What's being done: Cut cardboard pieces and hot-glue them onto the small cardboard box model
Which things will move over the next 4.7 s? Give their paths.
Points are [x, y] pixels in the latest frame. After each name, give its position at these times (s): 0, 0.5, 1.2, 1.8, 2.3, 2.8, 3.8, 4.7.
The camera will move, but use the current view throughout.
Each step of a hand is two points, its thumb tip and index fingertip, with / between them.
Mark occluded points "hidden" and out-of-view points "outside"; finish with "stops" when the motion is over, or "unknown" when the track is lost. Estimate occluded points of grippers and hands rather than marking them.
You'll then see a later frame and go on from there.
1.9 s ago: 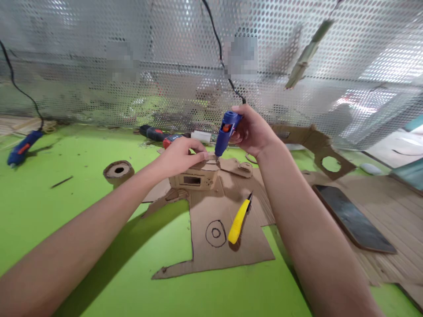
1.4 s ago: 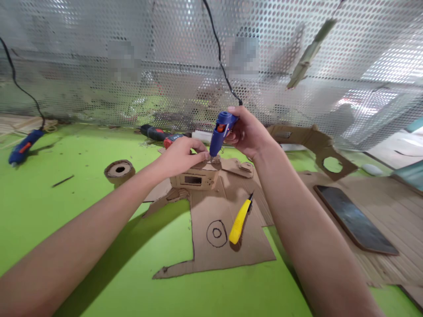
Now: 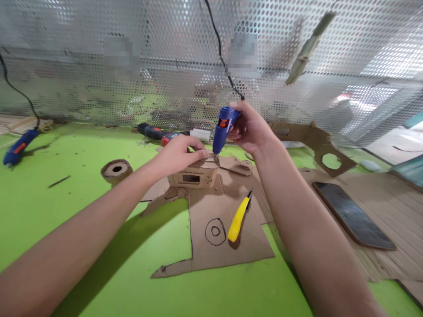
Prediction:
blue hot glue gun: [225, 125] [222, 123] [222, 126] [221, 123] [223, 123] [224, 120] [219, 123] [214, 124]
right hand: [226, 100]/[234, 115] [224, 98]/[232, 114] [223, 100]/[230, 117] [232, 83]/[233, 117] [228, 97]/[232, 117] [232, 99]/[235, 112] [227, 94]/[229, 116] [223, 98]/[229, 116]

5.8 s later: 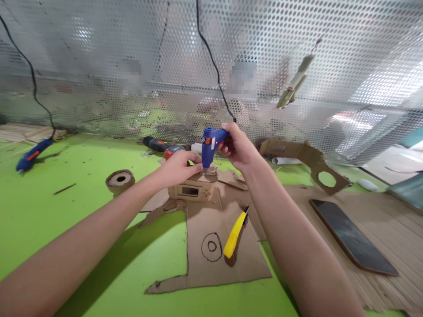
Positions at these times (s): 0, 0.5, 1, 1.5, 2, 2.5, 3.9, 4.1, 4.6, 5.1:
blue hot glue gun: [211, 143] [213, 142] [215, 142] [215, 140] [216, 140] [216, 142] [228, 139] stops
left hand: [204, 165]/[205, 170] [203, 166]/[204, 170] [198, 165]/[201, 167] [194, 161]/[194, 167] [198, 152]/[198, 162] [203, 159]/[200, 166] [204, 169]/[203, 170] [203, 168]/[203, 169] [203, 169]/[204, 171] [204, 171]/[204, 174]
right hand: [219, 120]/[225, 136] [220, 120]/[227, 135] [222, 119]/[227, 135] [223, 119]/[229, 134] [223, 115]/[229, 135] [223, 115]/[229, 135] [235, 119]/[238, 132] stops

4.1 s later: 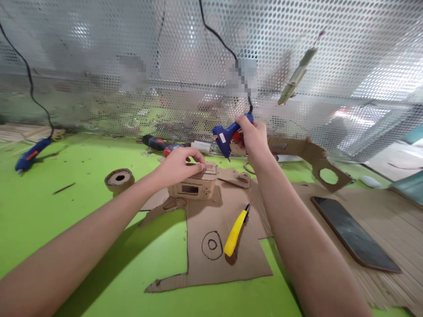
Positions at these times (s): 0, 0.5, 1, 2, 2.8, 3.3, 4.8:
blue hot glue gun: [228, 136] [227, 136] [227, 135] [226, 137] [231, 130] [232, 125] [219, 132]
left hand: [203, 166]/[203, 168] [203, 167]/[203, 169] [204, 170]/[204, 172] [200, 172]/[210, 176] [205, 174]/[211, 171] [205, 173]/[209, 167] [201, 152]/[201, 152]
right hand: [235, 114]/[240, 128] [235, 114]/[239, 128] [234, 113]/[239, 127] [233, 115]/[237, 129] [241, 106]/[246, 122] [245, 100]/[249, 116] [229, 107]/[230, 129]

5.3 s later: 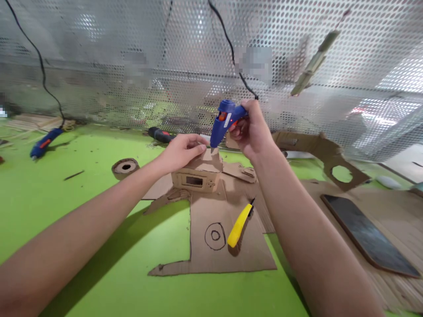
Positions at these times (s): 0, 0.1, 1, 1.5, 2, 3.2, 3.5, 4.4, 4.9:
blue hot glue gun: [225, 119] [224, 120] [222, 120] [223, 121] [226, 121] [224, 121] [226, 123] [222, 130] [235, 124]
right hand: [241, 95]/[239, 115] [240, 94]/[238, 115] [238, 93]/[239, 115] [237, 96]/[239, 115] [240, 94]/[243, 115] [238, 98]/[241, 114] [238, 99]/[244, 114] [233, 99]/[238, 119] [248, 98]/[246, 112]

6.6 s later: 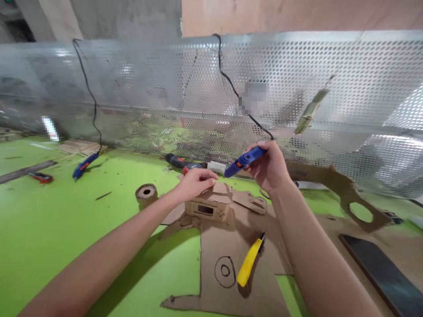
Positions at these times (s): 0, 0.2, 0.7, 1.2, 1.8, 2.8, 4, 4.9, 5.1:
blue hot glue gun: [245, 161] [243, 159] [239, 164] [238, 163] [238, 172] [237, 170] [236, 168] [243, 168] [244, 168]
right hand: [257, 140]/[252, 150] [256, 137]/[253, 150] [247, 147]/[248, 152] [248, 144]/[246, 149] [241, 143]/[248, 155] [244, 151]/[252, 156] [247, 149]/[253, 153] [252, 147]/[260, 153] [253, 147]/[260, 153]

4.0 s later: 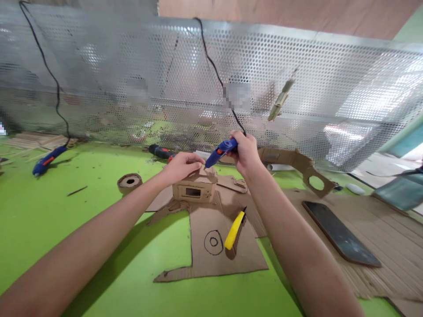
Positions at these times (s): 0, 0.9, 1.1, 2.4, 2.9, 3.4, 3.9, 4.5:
blue hot glue gun: [221, 151] [226, 151] [227, 151] [228, 153] [227, 154] [222, 151] [222, 148] [215, 142]
left hand: [204, 166]/[204, 166] [203, 166]/[204, 166] [203, 166]/[204, 166] [201, 168]/[205, 166] [203, 166]/[205, 167] [211, 166]/[210, 158] [217, 162]/[212, 156] [210, 152]/[207, 153]
right hand: [230, 132]/[235, 136] [234, 131]/[240, 135] [234, 131]/[241, 135] [235, 131]/[236, 137] [234, 132]/[236, 138] [231, 128]/[236, 137] [233, 124]/[235, 137] [224, 121]/[223, 139]

